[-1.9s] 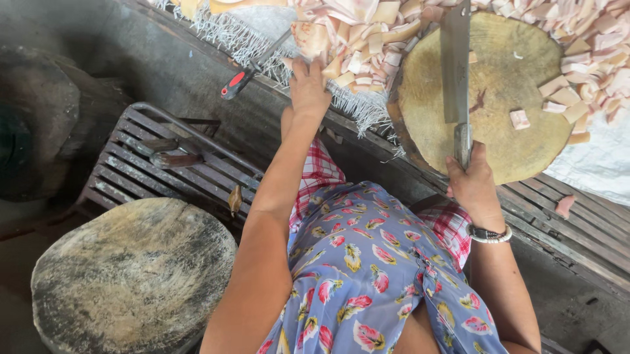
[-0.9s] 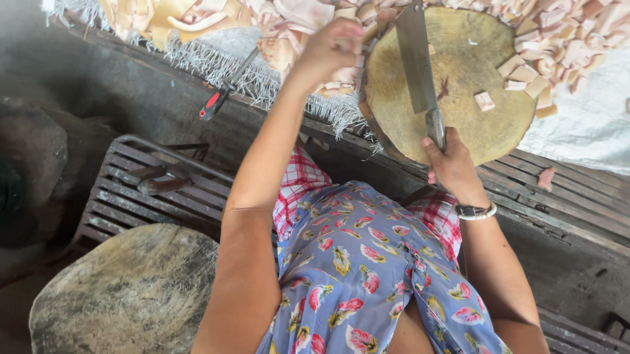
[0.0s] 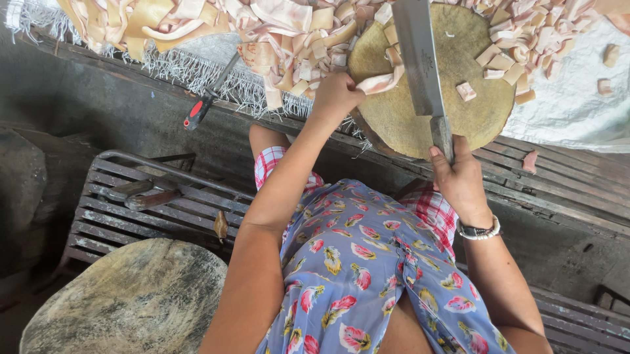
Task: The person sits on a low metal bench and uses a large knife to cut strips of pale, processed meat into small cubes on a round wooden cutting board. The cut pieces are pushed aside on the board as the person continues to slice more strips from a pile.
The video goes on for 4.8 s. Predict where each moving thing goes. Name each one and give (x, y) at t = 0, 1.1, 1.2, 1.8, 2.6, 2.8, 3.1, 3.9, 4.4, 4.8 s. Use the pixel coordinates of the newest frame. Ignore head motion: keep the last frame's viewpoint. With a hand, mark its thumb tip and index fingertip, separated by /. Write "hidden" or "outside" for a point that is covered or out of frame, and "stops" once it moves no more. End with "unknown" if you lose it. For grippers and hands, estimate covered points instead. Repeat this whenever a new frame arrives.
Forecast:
large steel cleaver: (423, 74) (400, 87) (413, 79) (421, 69) (376, 97) (392, 83) (406, 64) (423, 66) (382, 95) (406, 80)
narrow pale meat strip: (380, 84) (351, 100) (354, 100) (356, 96) (357, 98) (359, 94) (361, 85) (363, 83) hidden hidden
left hand: (362, 94)/(354, 91) (335, 110)/(338, 108) (337, 109)/(339, 107) (345, 104)/(345, 100) (352, 102)/(346, 100) (352, 98)/(349, 96) (351, 86)/(341, 80) (346, 40)/(353, 19) (298, 58)/(286, 55) (304, 26)/(298, 25)
right hand: (431, 151)/(441, 140) (421, 158)/(429, 158) (427, 153)/(434, 151) (428, 148)/(437, 146) (397, 160)/(414, 150) (412, 155)/(424, 147) (415, 146)/(429, 139) (431, 151)/(436, 149) (406, 163)/(413, 159) (419, 148)/(426, 146)

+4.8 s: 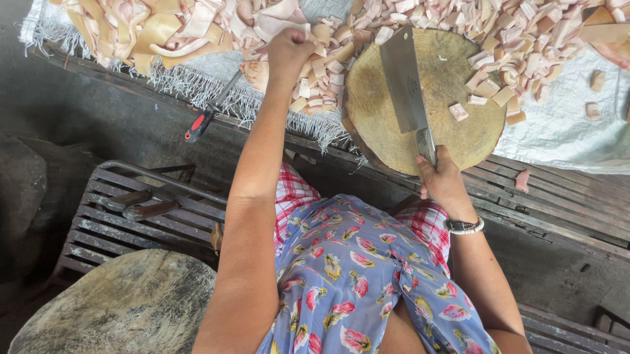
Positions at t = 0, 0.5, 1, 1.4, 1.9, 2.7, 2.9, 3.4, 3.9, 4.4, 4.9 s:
large steel cleaver: (406, 93) (409, 92) (437, 74) (427, 79) (369, 105) (438, 72) (396, 100) (420, 79) (420, 75) (403, 77) (382, 88)
wide pale meat strip: (307, 35) (379, 82) (364, 97) (364, 78) (305, 49) (370, 95) (364, 97) (362, 96) (360, 99) stops
left hand: (310, 43)/(304, 42) (363, 95)/(357, 91) (336, 113)/(334, 107) (350, 71)/(349, 71) (299, 49)/(292, 52) (340, 103)/(339, 97) (342, 104)/(338, 93) (343, 103)/(338, 93) (347, 104)/(343, 94) (353, 102)/(349, 95) (355, 101)/(346, 96)
right hand: (418, 158)/(425, 157) (420, 158)/(424, 157) (432, 148)/(445, 139) (426, 157)/(432, 150) (397, 172)/(403, 164) (435, 148)/(445, 141) (413, 164)/(428, 159) (420, 152)/(433, 145) (422, 152)/(433, 142) (417, 149)/(425, 142) (406, 158)/(416, 152)

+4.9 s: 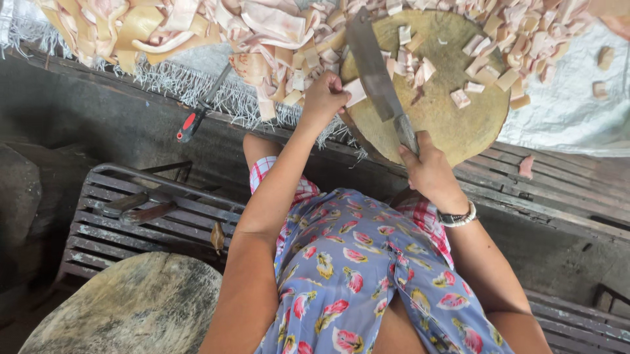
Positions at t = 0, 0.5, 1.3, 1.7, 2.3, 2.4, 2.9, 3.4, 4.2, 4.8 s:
large steel cleaver: (377, 79) (368, 83) (363, 87) (397, 71) (417, 63) (425, 63) (415, 66) (398, 74) (413, 66) (397, 69)
short pale meat strip: hidden hidden hidden (311, 48) (365, 91) (364, 92) (366, 93) (361, 96) (370, 91) (359, 95)
left hand: (349, 92)/(339, 87) (348, 92)/(335, 87) (279, 100)/(270, 86) (313, 61)/(307, 53) (339, 107)/(347, 100) (337, 107)/(346, 100) (344, 105)/(351, 103) (346, 114)/(354, 107) (358, 110)/(363, 105) (353, 113)/(351, 100)
right hand: (403, 151)/(413, 144) (388, 149)/(403, 141) (393, 155)/(398, 150) (415, 138)/(422, 136) (425, 140)/(434, 136) (428, 144)/(440, 138) (425, 143)/(434, 138) (418, 150)/(426, 148) (424, 150)/(433, 140) (414, 151)/(426, 140)

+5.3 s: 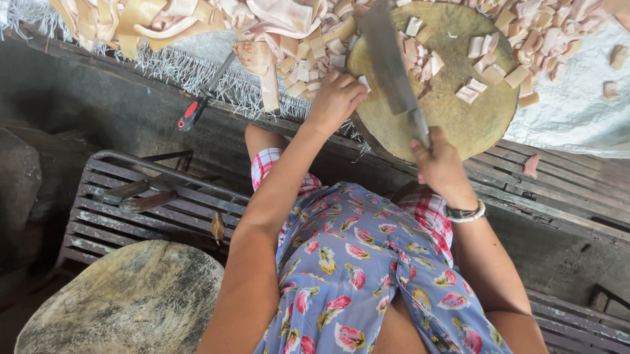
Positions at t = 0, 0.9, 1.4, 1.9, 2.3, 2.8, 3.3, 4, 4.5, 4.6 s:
large steel cleaver: (392, 71) (407, 64) (404, 64) (408, 62) (417, 60) (432, 56) (394, 63) (390, 86) (376, 56) (379, 71)
short pale meat strip: (363, 84) (390, 60) (390, 60) (390, 60) hidden hidden hidden hidden hidden hidden
pink meat strip with tan rind: hidden (337, 34) (343, 27) (366, 88) (369, 86) (365, 86) (366, 72) (367, 87) stops
left hand: (364, 96)/(363, 91) (308, 40)/(316, 25) (338, 52)/(325, 43) (349, 111)/(357, 90) (347, 106)/(350, 94) (350, 102)/(352, 91) stops
right hand: (414, 144)/(421, 139) (419, 138)/(429, 136) (415, 138)/(429, 135) (419, 134)/(428, 129) (417, 137)/(433, 129) (430, 136)/(441, 130) (414, 139)/(426, 134) (413, 162)/(430, 148) (400, 128)/(416, 117) (405, 141)/(421, 130)

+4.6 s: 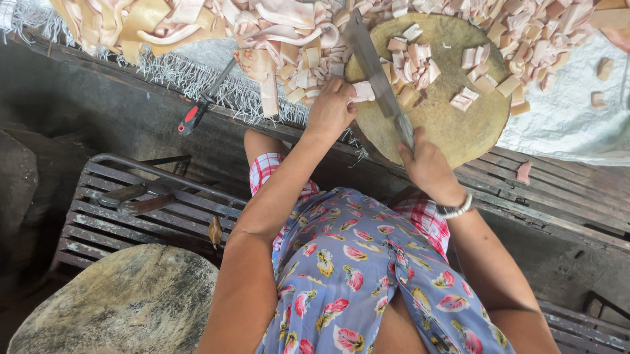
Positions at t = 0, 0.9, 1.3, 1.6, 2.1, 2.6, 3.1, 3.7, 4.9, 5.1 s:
large steel cleaver: (375, 77) (439, 62) (395, 76) (414, 70) (421, 64) (388, 79) (372, 88) (410, 68) (392, 66) (392, 66)
left hand: (350, 106)/(351, 95) (354, 105)/(350, 88) (351, 101)/(349, 87) (355, 102)/(351, 86) (360, 99)/(354, 83) (358, 95)/(351, 80) (347, 96)/(334, 84) (322, 77)/(316, 70) (274, 96)/(272, 98) (276, 89)/(278, 88)
right hand: (400, 145)/(416, 135) (434, 148)/(446, 139) (414, 154)/(423, 147) (414, 145)/(431, 137) (424, 143)/(434, 131) (410, 152)/(415, 149) (396, 158)/(414, 143) (421, 143)/(430, 138) (407, 136)/(421, 128) (409, 140)/(419, 130)

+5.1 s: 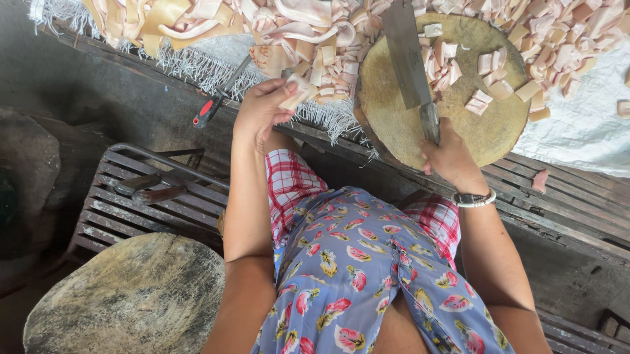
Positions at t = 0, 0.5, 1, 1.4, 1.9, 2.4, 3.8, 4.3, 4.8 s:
large steel cleaver: (408, 67) (432, 69) (408, 85) (456, 64) (443, 67) (423, 69) (446, 64) (445, 64) (418, 69)
long pale meat strip: (296, 90) (367, 93) (359, 93) (361, 96) (359, 98) (359, 96) (368, 95) (375, 92) (377, 92)
left hand: (291, 86)/(293, 85) (340, 96)/(345, 97) (330, 99)/(336, 97) (334, 100)/(341, 99) (336, 99)/(344, 96) (340, 100)/(347, 96) (358, 92)/(356, 91) (365, 89)/(361, 85) (358, 96)/(356, 86)
right hand: (422, 142)/(432, 132) (436, 139)/(444, 135) (424, 147)/(441, 141) (444, 138)/(462, 127) (444, 145)/(457, 141) (435, 146)/(447, 140) (436, 141)/(456, 135) (442, 145)/(455, 139) (431, 144)/(443, 142)

